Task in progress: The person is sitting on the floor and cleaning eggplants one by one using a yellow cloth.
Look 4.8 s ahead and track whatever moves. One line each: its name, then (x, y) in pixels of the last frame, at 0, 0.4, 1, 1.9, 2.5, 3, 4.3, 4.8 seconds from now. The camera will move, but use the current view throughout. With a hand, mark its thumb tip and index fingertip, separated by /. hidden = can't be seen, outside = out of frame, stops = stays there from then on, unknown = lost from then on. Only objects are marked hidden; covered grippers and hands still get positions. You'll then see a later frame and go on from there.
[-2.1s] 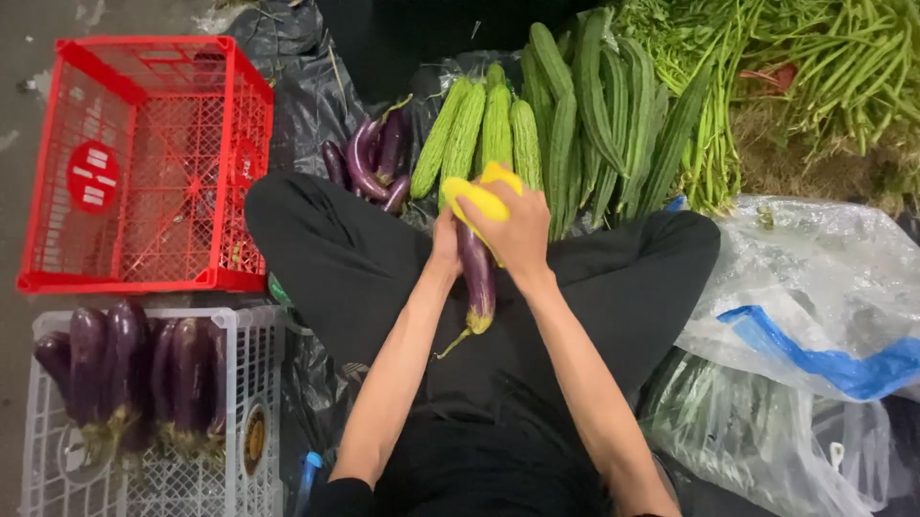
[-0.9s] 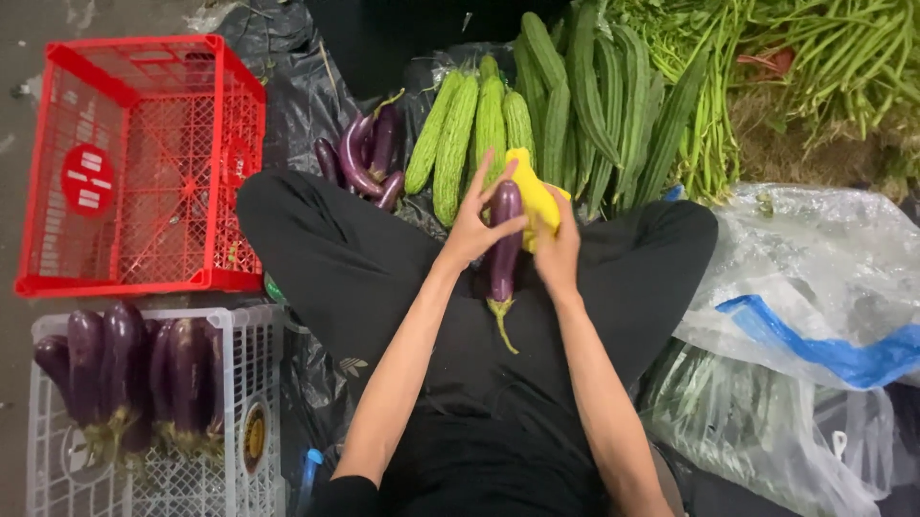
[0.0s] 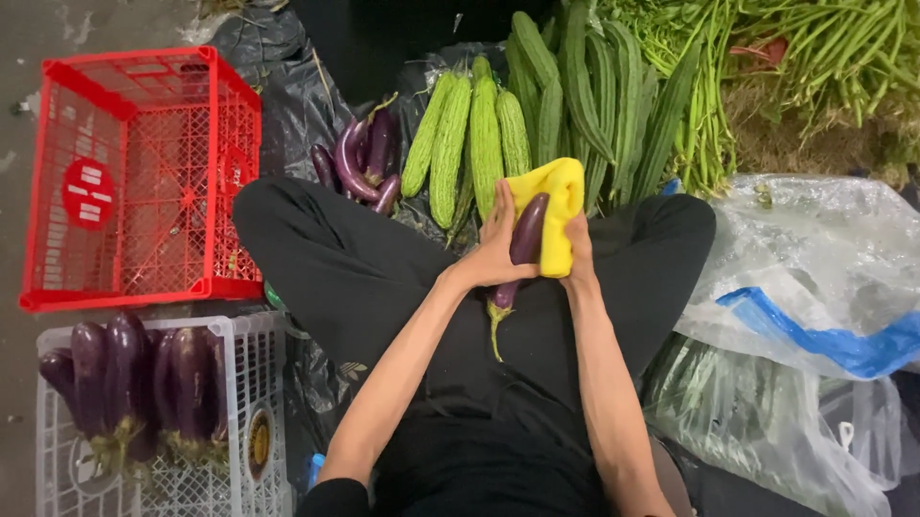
yellow cloth: (553, 205) (547, 225) (543, 211) (531, 209) (517, 209) (521, 208) (511, 211) (522, 210)
thick purple eggplant: (519, 250) (514, 258) (510, 257) (488, 229) (485, 225) (486, 225) (445, 242) (281, 305)
left hand: (547, 266)/(508, 179) (544, 276)/(507, 184) (528, 273)/(505, 191) (514, 209)/(493, 175) (498, 205)/(481, 175) (516, 221)/(490, 189) (465, 237)/(454, 198) (295, 298)/(264, 260)
right hand: (571, 223)/(560, 193) (535, 224)/(540, 210) (533, 221)/(539, 207) (531, 220)/(539, 191) (516, 229)/(504, 209) (516, 227)/(509, 212) (519, 228)/(512, 212) (533, 228)/(528, 214)

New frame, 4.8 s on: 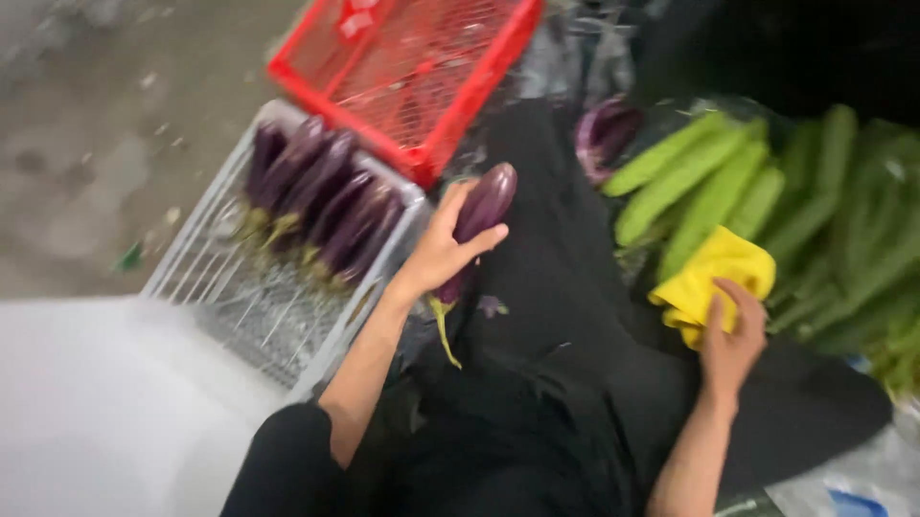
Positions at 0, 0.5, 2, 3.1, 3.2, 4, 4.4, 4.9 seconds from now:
yellow cloth: (714, 280) (684, 273) (699, 278) (711, 281) stops
thick purple eggplant: (473, 230) (320, 204) (326, 220) stops
curved purple eggplant: (586, 141) (586, 141) (586, 141) (582, 140) (584, 139) (603, 143) (639, 148) (687, 119)
small dark bent eggplant: hidden hidden hidden (566, 118) (566, 118) (573, 121) (605, 129) (635, 121)
slim straight purple eggplant: (618, 135) (618, 135) (618, 135) (618, 135) (618, 135) (623, 154) (641, 161) (689, 164)
left hand: (498, 234)/(488, 185) (349, 211)/(311, 169) (564, 168)/(572, 134) (592, 152)/(525, 123) (588, 153)/(538, 134) (591, 173)/(549, 125) (629, 183)/(606, 133) (691, 149)/(650, 126)
right hand: (714, 303)/(718, 287) (687, 298)/(687, 279) (700, 291)/(698, 277) (713, 293)/(703, 278) stops

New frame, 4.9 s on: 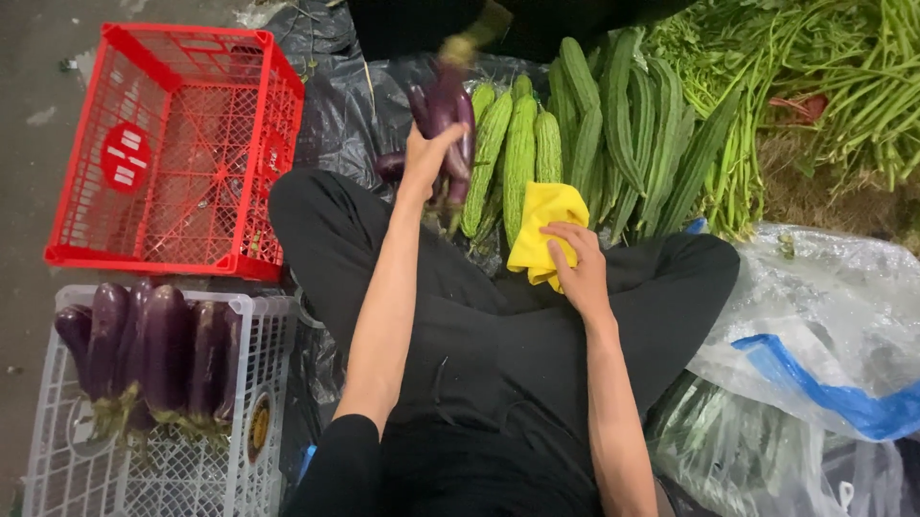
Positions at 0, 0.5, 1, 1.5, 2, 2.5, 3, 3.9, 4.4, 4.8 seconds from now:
curved purple eggplant: (447, 103) (516, 150) (549, 155) stops
small dark bent eggplant: (423, 118) (468, 166) stops
slim straight purple eggplant: (461, 144) (490, 159) (494, 168) stops
long dark purple eggplant: (392, 165) (392, 165) (392, 165) (419, 173) (421, 166) (416, 155) (421, 121) (463, 126) (534, 153) (565, 163)
slender light purple eggplant: (413, 194) (413, 194) hidden hidden hidden hidden (375, 174) (466, 134) (505, 159) (476, 154)
left hand: (475, 123)/(441, 115) (513, 154)/(475, 143) (422, 170)/(387, 153) (448, 200)/(380, 154) (417, 196)/(383, 146) (405, 176)/(389, 135) (413, 165)/(409, 101) (484, 138)/(448, 92) (517, 185)/(506, 111) (496, 165)/(476, 151)
right hand: (553, 239)/(542, 227) (551, 239)/(541, 226) (551, 238)/(539, 227) (549, 237)/(539, 227) (551, 238)/(540, 227) (550, 239)/(538, 227) (547, 247)/(539, 234) (550, 238)/(539, 226) (547, 238)/(543, 228) (551, 235)/(546, 249)

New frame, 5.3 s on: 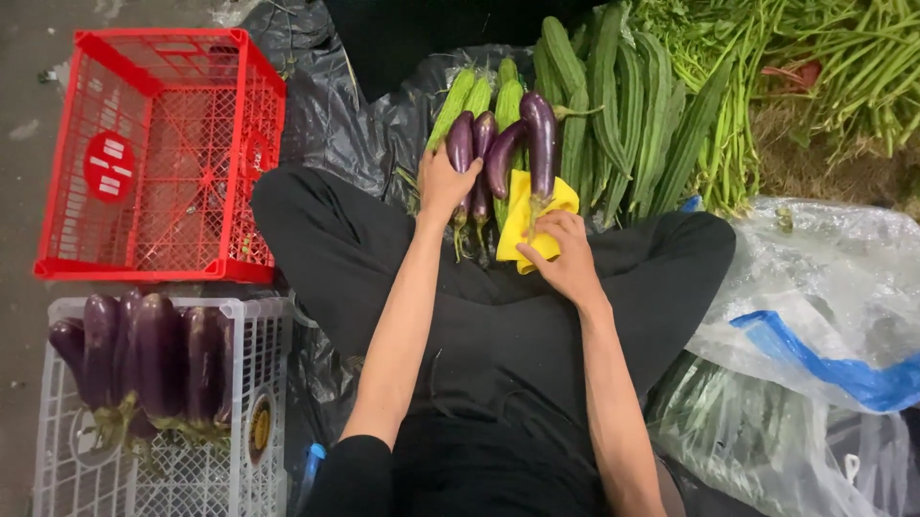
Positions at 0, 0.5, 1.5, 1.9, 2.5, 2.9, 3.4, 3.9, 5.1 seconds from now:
yellow cloth: (533, 220) (529, 220) (544, 236) (576, 239) (539, 239) (518, 225) (529, 208) (514, 216) (575, 219)
slender light purple eggplant: (460, 151) (439, 145) (506, 221) (497, 219) (497, 225) (503, 209) (501, 238) (496, 232) (492, 215)
left hand: (482, 159)/(448, 138) (456, 120)/(436, 116) (520, 202)/(528, 192) (503, 198)/(515, 193) (510, 196)/(520, 190) (497, 185)/(528, 190) (495, 192)/(522, 188) (489, 189)/(510, 164) (472, 172)/(497, 161)
right hand: (518, 244)/(532, 238) (510, 257)/(513, 239) (549, 236)/(569, 206) (596, 266)/(621, 233) (529, 276)/(528, 259) (478, 272)/(500, 224) (509, 227)/(532, 181) (499, 216)/(517, 188) (575, 215)/(606, 185)

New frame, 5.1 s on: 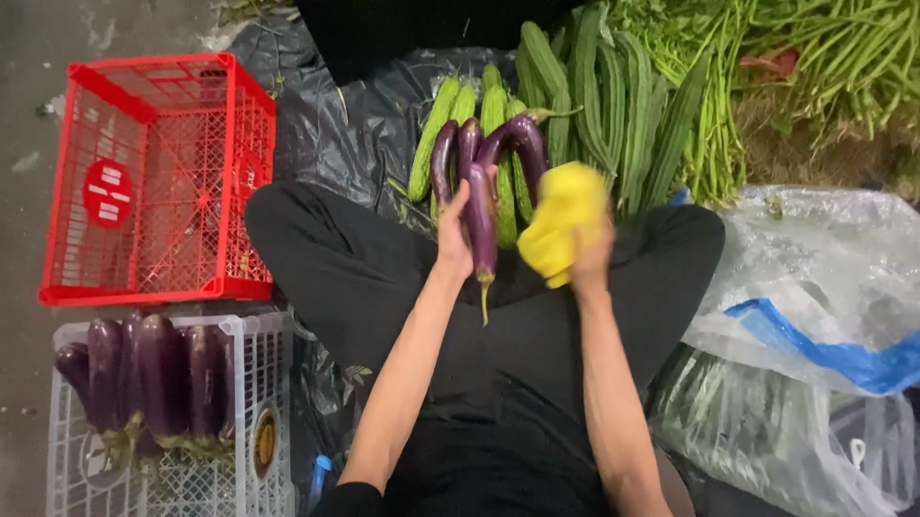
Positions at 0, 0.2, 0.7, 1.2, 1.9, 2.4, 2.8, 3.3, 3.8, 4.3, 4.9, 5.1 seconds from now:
yellow cloth: (563, 220) (492, 248) (552, 225) (531, 232) (533, 232) (486, 274) (546, 227) (480, 268) (530, 223) (535, 232) (507, 234) (527, 224)
slender light purple eggplant: (482, 220) (482, 222) (509, 253) (501, 254) (498, 249) (476, 226) (501, 255) (481, 226) (491, 249) (497, 248) (482, 233) (493, 236)
left hand: (459, 180)/(484, 167) (465, 189)/(490, 190) (525, 207)/(534, 212) (508, 201)/(523, 186) (506, 184)/(533, 187) (464, 186)/(478, 164) (529, 217)/(532, 208) (475, 192)/(493, 173) (511, 199)/(529, 187) (507, 208)/(524, 197) (490, 197)/(495, 165) (505, 199)/(509, 169)
right hand: (563, 216)/(591, 184) (481, 280)/(482, 232) (543, 219)/(553, 207) (513, 246)/(534, 217) (514, 232)/(535, 211) (472, 295)/(477, 260) (533, 219)/(548, 219) (466, 288)/(475, 264) (507, 225)/(533, 202) (547, 209)/(542, 238) (496, 242)/(512, 217) (518, 219)/(525, 208)

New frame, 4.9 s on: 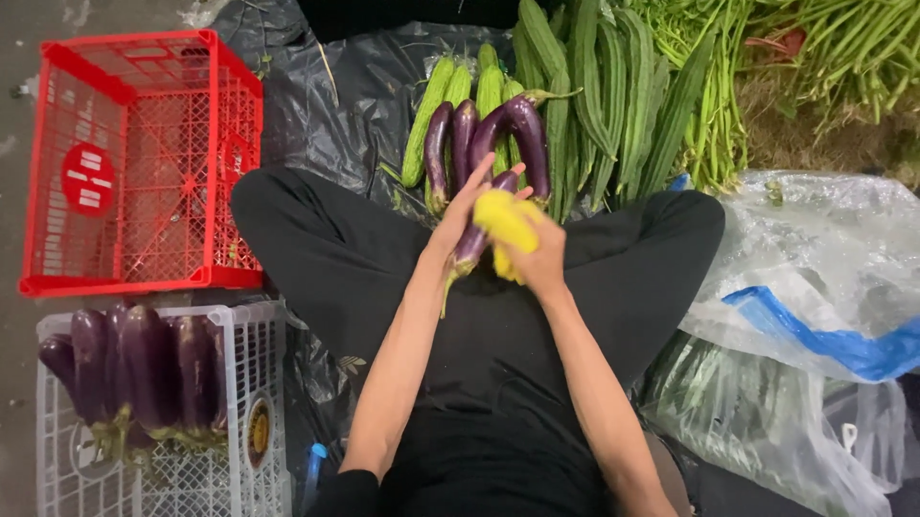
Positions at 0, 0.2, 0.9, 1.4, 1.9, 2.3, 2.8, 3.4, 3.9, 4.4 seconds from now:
yellow cloth: (506, 225) (525, 214) (522, 232) (491, 249) (529, 220) (489, 248) (548, 222) (477, 265) (516, 225) (521, 213)
slender light purple eggplant: (480, 224) (491, 228) (495, 221) (489, 213) (492, 229) (489, 214) (508, 240) (478, 218) (489, 220) (490, 230)
left hand: (487, 188)/(492, 153) (503, 189)/(507, 158) (497, 201)/(495, 176) (475, 175)/(504, 167) (493, 187)/(516, 166) (474, 180)/(503, 166) (522, 212)/(533, 193) (474, 180)/(495, 172) (486, 182)/(500, 155) (494, 187)/(509, 161)
right hand: (494, 233)/(511, 208) (516, 209)/(523, 198) (543, 209)/(528, 233) (475, 271)/(483, 234) (532, 208)/(531, 235) (475, 262)/(482, 236) (568, 190)/(552, 224) (467, 283)/(469, 256) (502, 236)/(520, 213) (507, 219)/(526, 201)

